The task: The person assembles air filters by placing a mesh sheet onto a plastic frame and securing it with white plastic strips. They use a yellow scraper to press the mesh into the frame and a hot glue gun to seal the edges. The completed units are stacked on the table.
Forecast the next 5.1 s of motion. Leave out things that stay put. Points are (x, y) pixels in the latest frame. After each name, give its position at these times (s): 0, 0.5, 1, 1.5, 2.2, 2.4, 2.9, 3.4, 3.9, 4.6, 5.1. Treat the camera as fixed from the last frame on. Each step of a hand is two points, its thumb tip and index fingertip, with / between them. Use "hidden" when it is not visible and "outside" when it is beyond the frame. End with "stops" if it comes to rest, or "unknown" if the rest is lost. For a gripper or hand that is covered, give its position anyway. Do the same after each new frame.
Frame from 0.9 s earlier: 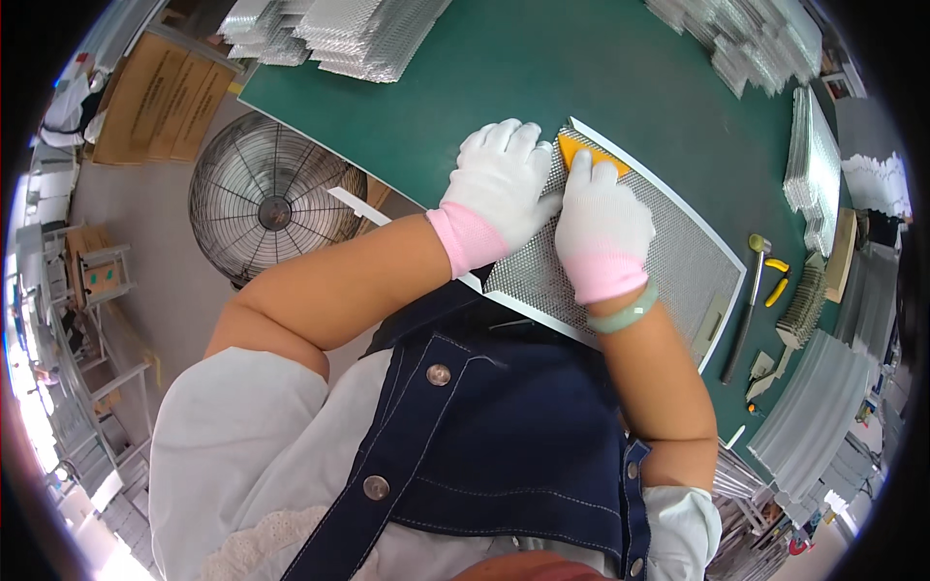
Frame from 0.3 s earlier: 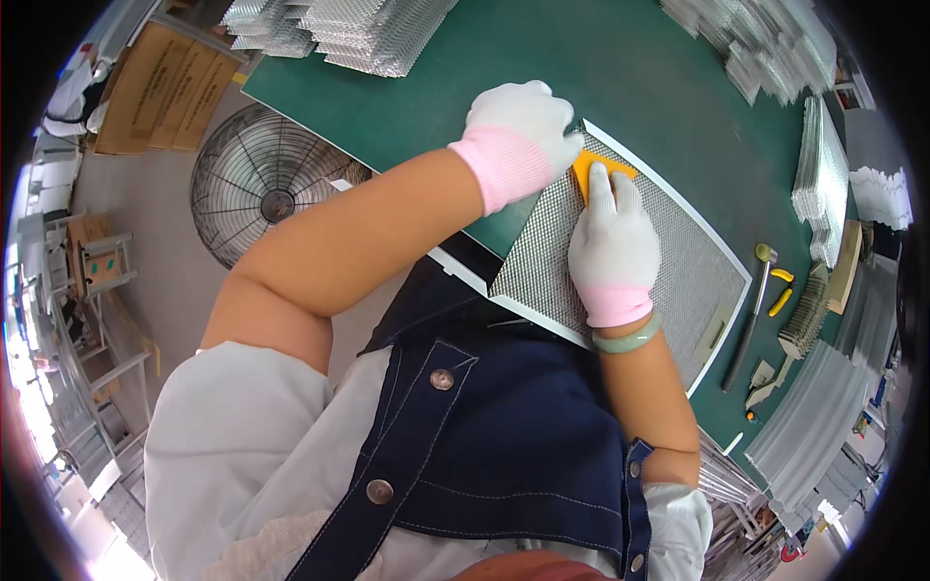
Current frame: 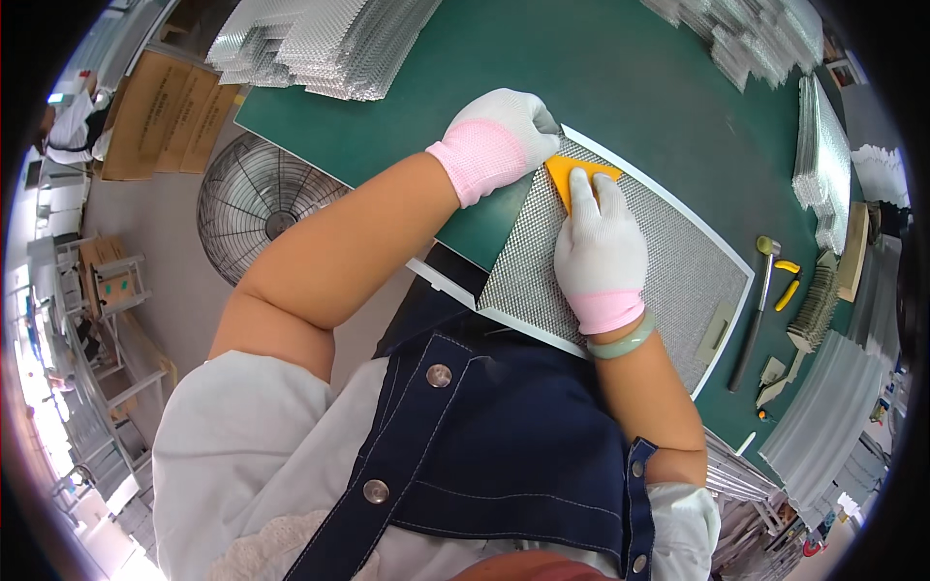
metal mesh filter panel with frame: (622, 264) (620, 268) (626, 270) (609, 302) (606, 381) (602, 382) (593, 377) (585, 392) (588, 403) (593, 378) (590, 362)
yellow plastic scraper: (577, 177) (576, 173) (580, 168) (616, 163) (646, 281) (643, 286) (652, 291) (681, 339) (664, 325) (655, 297) (658, 287)
left hand: (554, 143)/(543, 135) (552, 139)/(538, 119) (551, 136)/(547, 115) (557, 189)/(540, 171) (560, 295)/(549, 271) (553, 301)/(551, 285) (545, 318)/(560, 298) (549, 356)/(570, 341) (577, 368)/(578, 340) (575, 297)/(573, 261) (573, 283)/(584, 219)
right hand: (576, 213)/(582, 171) (571, 211)/(581, 167) (581, 206)/(589, 166) (621, 198)/(631, 162) (647, 316)/(672, 265) (636, 318)/(669, 272) (639, 321)/(672, 281) (655, 361)/(687, 328) (650, 352)/(675, 319) (646, 325)/(667, 287) (644, 311)/(667, 274)

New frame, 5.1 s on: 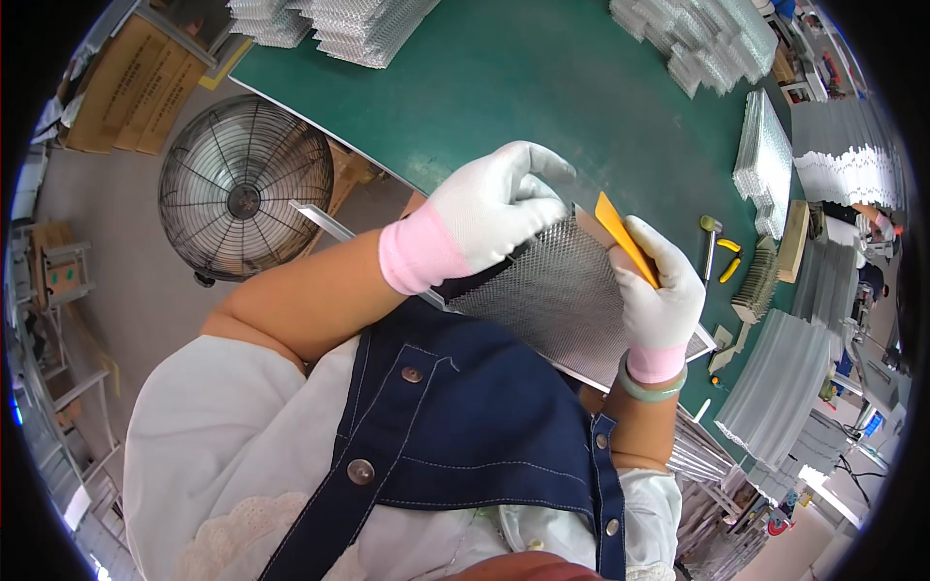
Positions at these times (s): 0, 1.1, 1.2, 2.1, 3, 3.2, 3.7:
metal mesh filter panel with frame: (570, 298) (578, 289) (578, 292) (779, 232) (756, 260) (759, 262) (758, 275)
yellow plastic scraper: (622, 235) (702, 242) (702, 242) hidden hidden hidden hidden
left hand: (558, 219)/(562, 174) (505, 180)/(513, 152) (503, 179)/(511, 150) (849, 233)/(846, 130) (839, 243)/(843, 213) (849, 231)/(847, 195) (844, 249)/(840, 200)
right hand: (612, 255)/(630, 223) (567, 335)/(594, 299) (542, 362)/(561, 325) (733, 310)/(757, 282) (833, 321)/(844, 286) (833, 347)/(839, 299) (831, 327)/(837, 294)

